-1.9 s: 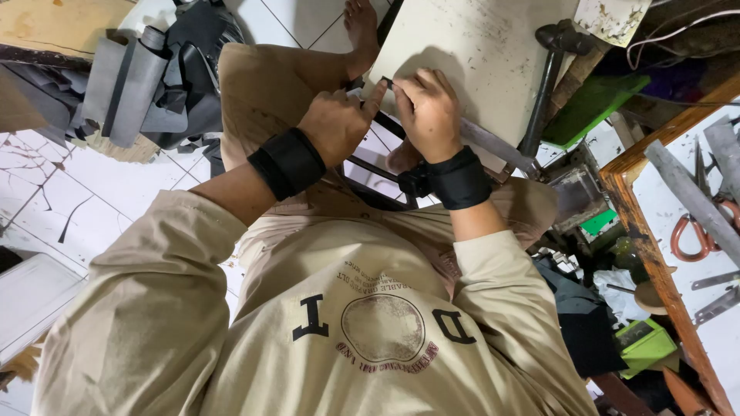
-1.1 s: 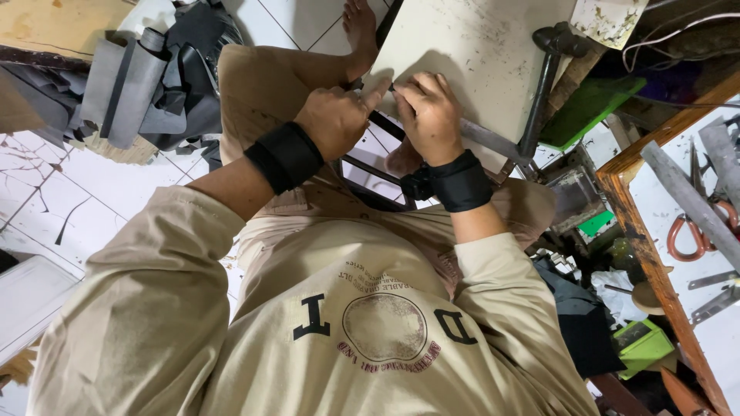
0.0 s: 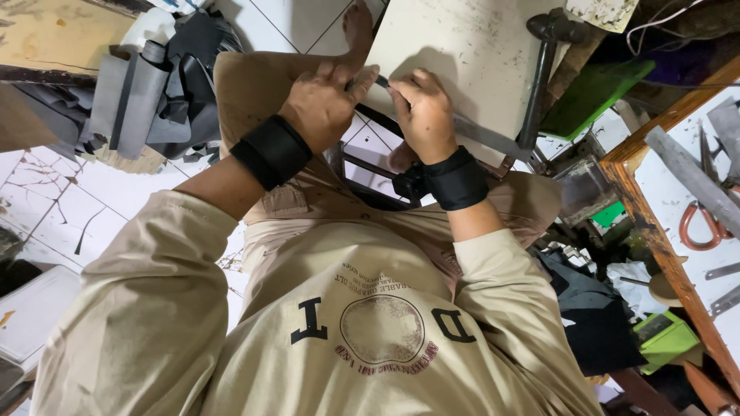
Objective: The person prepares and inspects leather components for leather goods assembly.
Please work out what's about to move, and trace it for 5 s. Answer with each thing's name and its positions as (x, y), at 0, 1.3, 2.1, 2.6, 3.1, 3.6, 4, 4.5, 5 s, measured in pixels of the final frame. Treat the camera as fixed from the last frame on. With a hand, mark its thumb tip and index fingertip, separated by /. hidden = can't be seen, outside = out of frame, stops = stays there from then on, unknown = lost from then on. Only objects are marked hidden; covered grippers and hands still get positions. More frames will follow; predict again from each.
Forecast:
long black and gray leather strip: (462, 124) (402, 88) (405, 87) (407, 89) (408, 91) (406, 90) (401, 84) (392, 78) (388, 77)
left hand: (342, 106)/(376, 67) (357, 110)/(388, 74) (361, 116)/(394, 76) (363, 116)/(398, 77) (366, 116)/(401, 78) (364, 114)/(397, 75) (351, 109)/(374, 69) (345, 118)/(387, 82) (347, 118)/(385, 81)
right hand: (391, 89)/(392, 81) (406, 96)/(408, 84) (413, 94)/(412, 85) (414, 96)/(415, 88) (415, 98)/(415, 90) (414, 97)/(415, 89) (410, 94)/(411, 86) (401, 87)/(402, 81) (399, 81)/(398, 72)

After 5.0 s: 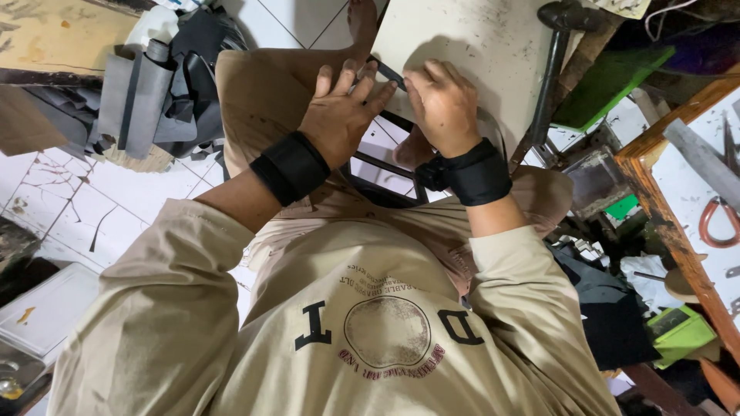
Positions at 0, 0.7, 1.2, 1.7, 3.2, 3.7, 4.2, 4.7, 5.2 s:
long black and gray leather strip: (397, 79) (397, 87) (400, 115) (401, 86) (389, 116) (398, 95) (403, 122) (404, 134) (409, 138)
left hand: (355, 120)/(393, 82) (391, 79)/(391, 74) (389, 88)/(395, 86) (395, 93)/(400, 91) (387, 73)/(399, 60) (398, 96)/(396, 78) (396, 89)/(406, 83) (398, 109)/(397, 95) (388, 99)/(397, 92)
right hand: (408, 83)/(407, 74) (404, 92)/(405, 85) (405, 108)/(405, 92) (406, 105)/(411, 94) (402, 115)/(398, 103) (401, 112)/(409, 108) (406, 115)/(407, 95) (410, 103)/(415, 94) (423, 104)/(422, 106)

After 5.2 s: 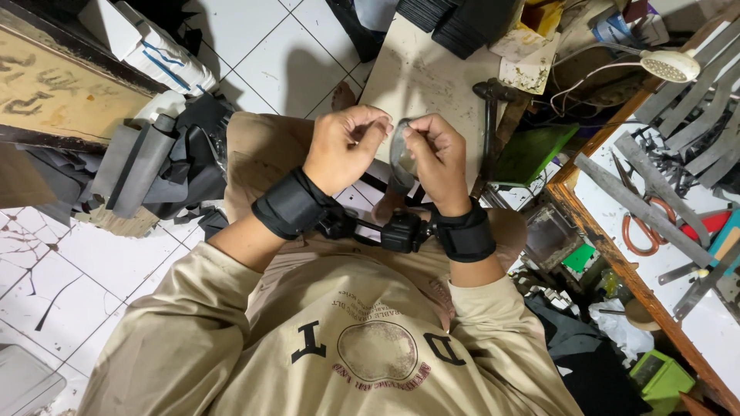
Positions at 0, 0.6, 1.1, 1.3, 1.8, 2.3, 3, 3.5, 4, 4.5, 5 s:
long black and gray leather strip: (397, 159) (396, 157) (397, 144) (393, 159) (397, 135) (398, 144) (395, 154) (396, 157) (419, 144) (432, 149) (407, 135)
left hand: (381, 125)/(388, 122) (392, 133)/(390, 123) (388, 132)/(390, 130) (388, 133)/(387, 134) (391, 140)/(385, 139) (379, 133)/(383, 130) (389, 134)/(382, 135) (393, 133)/(395, 120) (384, 126)/(387, 123) (374, 119)/(376, 117) (374, 137)/(384, 127)
right hand: (407, 133)/(406, 134) (401, 140)/(403, 142) (411, 141)/(407, 132) (403, 141)/(411, 127) (403, 138)/(406, 129) (409, 133)/(412, 135) (404, 137)/(409, 136) (402, 150)/(407, 151) (432, 143)/(428, 137) (449, 159)/(453, 153) (413, 138)/(410, 125)

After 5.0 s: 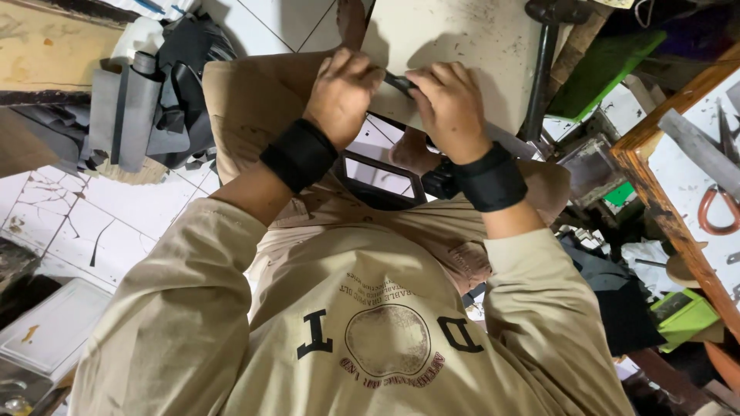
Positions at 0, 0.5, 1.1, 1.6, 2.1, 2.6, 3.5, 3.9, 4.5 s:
long black and gray leather strip: (406, 87) (395, 87) (396, 87) (384, 83) (392, 85) (389, 87) (386, 81) (388, 84) (391, 86)
left hand: (366, 90)/(377, 74) (365, 101)/(379, 70) (361, 104)/(387, 70) (357, 101)/(376, 69) (357, 98)/(372, 60) (358, 100)/(377, 57) (354, 104)/(375, 68) (353, 105)/(378, 69) (353, 109)/(382, 70)
right hand: (414, 91)/(409, 75) (412, 95)/(398, 81) (419, 99)/(400, 83) (400, 93)/(384, 74) (412, 97)/(401, 81) (411, 96)/(394, 79) (410, 101)/(391, 79) (417, 102)/(398, 83) (417, 105)/(401, 84)

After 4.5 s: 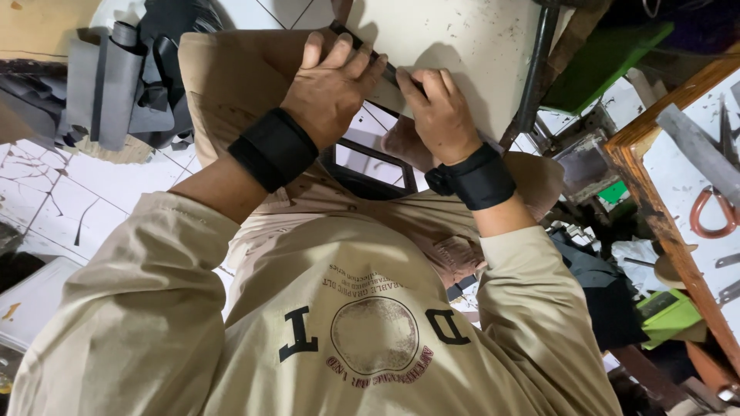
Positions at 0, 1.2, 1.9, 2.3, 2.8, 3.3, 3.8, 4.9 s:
long black and gray leather strip: (390, 72) (392, 77) (391, 68) (394, 71) (400, 77) (400, 70) (380, 50) (401, 67)
left hand: (348, 95)/(380, 54) (350, 96)/(380, 55) (345, 89)/(383, 49) (354, 90)/(380, 54) (359, 101)/(395, 61) (361, 103)/(406, 68) (358, 95)/(388, 56) (361, 101)/(403, 64)
right hand: (416, 94)/(400, 70) (415, 98)/(401, 76) (421, 95)/(400, 68) (416, 95)/(404, 73) (428, 107)/(411, 79) (432, 109)/(418, 83) (411, 94)/(397, 67) (429, 102)/(417, 78)

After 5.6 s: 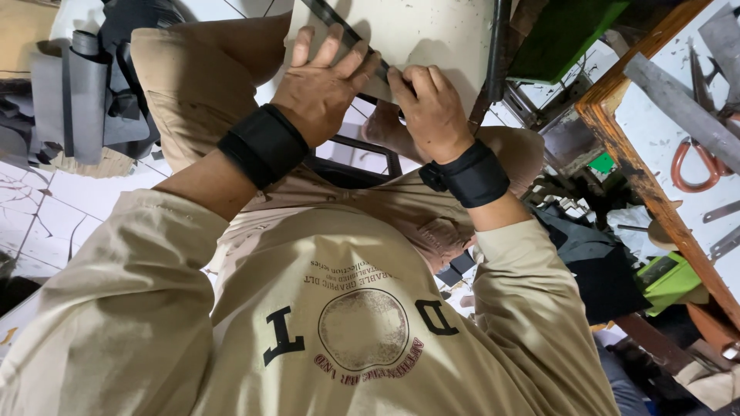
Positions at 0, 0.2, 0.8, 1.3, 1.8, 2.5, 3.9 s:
long black and gray leather strip: (368, 51) (371, 54) (362, 40) (351, 38) (358, 40) (361, 38) (352, 31)
left hand: (337, 95)/(375, 53) (344, 99)/(380, 57) (350, 101)/(389, 62) (337, 91)/(371, 49) (346, 103)/(381, 58) (348, 104)/(392, 64) (361, 109)/(409, 73)
right hand: (406, 93)/(393, 69) (417, 101)/(398, 72) (415, 105)/(401, 74) (411, 90)/(392, 66) (409, 89)/(397, 68) (417, 94)/(405, 71) (430, 114)/(417, 81)

